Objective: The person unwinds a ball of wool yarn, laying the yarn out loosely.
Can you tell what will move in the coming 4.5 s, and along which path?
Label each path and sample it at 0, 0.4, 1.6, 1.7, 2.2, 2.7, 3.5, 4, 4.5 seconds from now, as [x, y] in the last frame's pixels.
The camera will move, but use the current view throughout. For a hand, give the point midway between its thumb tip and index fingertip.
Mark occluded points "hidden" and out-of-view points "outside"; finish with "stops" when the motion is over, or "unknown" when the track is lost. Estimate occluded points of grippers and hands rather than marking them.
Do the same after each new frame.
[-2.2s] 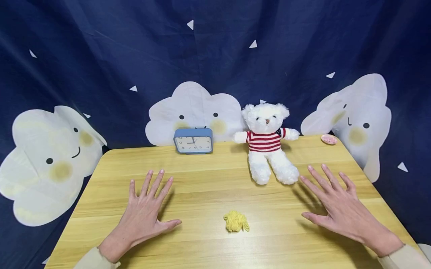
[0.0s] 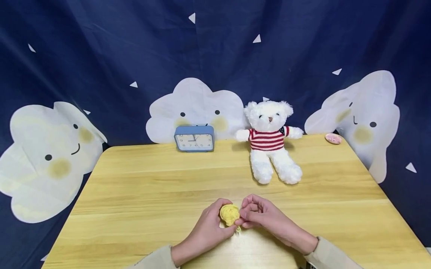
yellow ball of wool yarn: [230, 214] [227, 214] [217, 206] [215, 205] [208, 204] [201, 203] [192, 201] [199, 197] [203, 197]
left hand: [235, 218] [231, 217] [225, 207] [224, 207] [218, 202] [211, 202] [204, 199] [210, 197] [213, 196]
right hand: [241, 213] [236, 213] [253, 207] [256, 206] [271, 204] [291, 199] [323, 203] [317, 206] [316, 206]

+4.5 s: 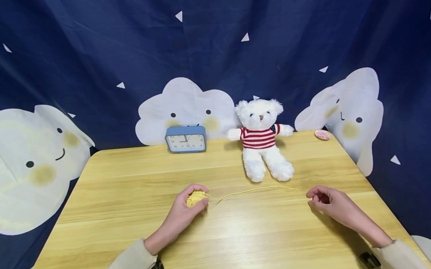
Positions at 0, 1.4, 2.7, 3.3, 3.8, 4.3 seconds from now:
yellow ball of wool yarn: [197, 198] [198, 198] [197, 198] [195, 197] [189, 194] [188, 194]
left hand: [206, 197] [209, 197] [203, 198] [202, 199] [198, 191] [196, 192]
right hand: [308, 201] [215, 202] [253, 192] [263, 191] [282, 188] [295, 185]

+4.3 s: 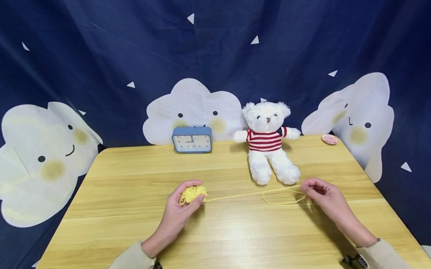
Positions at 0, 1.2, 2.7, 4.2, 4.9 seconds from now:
yellow ball of wool yarn: [193, 194] [200, 194] [203, 194] [196, 194] [195, 194]
right hand: [301, 188] [305, 194] [227, 205] [275, 196] [296, 188]

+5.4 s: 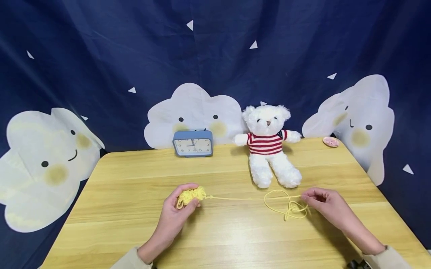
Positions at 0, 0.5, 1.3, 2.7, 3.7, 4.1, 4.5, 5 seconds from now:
yellow ball of wool yarn: [193, 195] [197, 195] [201, 196] [208, 196] [202, 196] [200, 195] [198, 195] [193, 192]
left hand: [197, 194] [201, 194] [201, 197] [211, 196] [205, 196] [204, 194] [200, 194] [194, 191]
right hand: [301, 199] [302, 202] [303, 201] [223, 199] [253, 194] [275, 189] [289, 185] [301, 190]

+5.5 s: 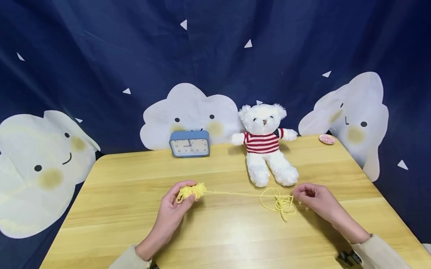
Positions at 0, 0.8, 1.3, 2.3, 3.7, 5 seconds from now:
yellow ball of wool yarn: [192, 191] [199, 193] [199, 192] [202, 192] [195, 193] [191, 191]
right hand: [293, 195] [290, 194] [268, 187] [218, 198] [262, 189] [294, 193]

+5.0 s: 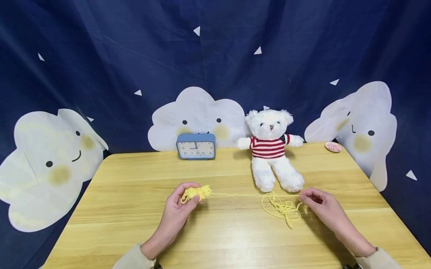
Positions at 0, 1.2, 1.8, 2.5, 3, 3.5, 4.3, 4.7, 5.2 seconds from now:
yellow ball of wool yarn: [197, 193] [204, 196] [206, 195] [209, 194] [206, 193] [204, 193] [199, 191] [203, 193] [207, 195]
left hand: [198, 193] [205, 197] [208, 195] [210, 194] [207, 194] [206, 194] [202, 192] [204, 194] [208, 196]
right hand: [300, 199] [294, 200] [257, 194] [232, 204] [260, 198] [281, 202] [310, 203] [311, 198] [304, 199]

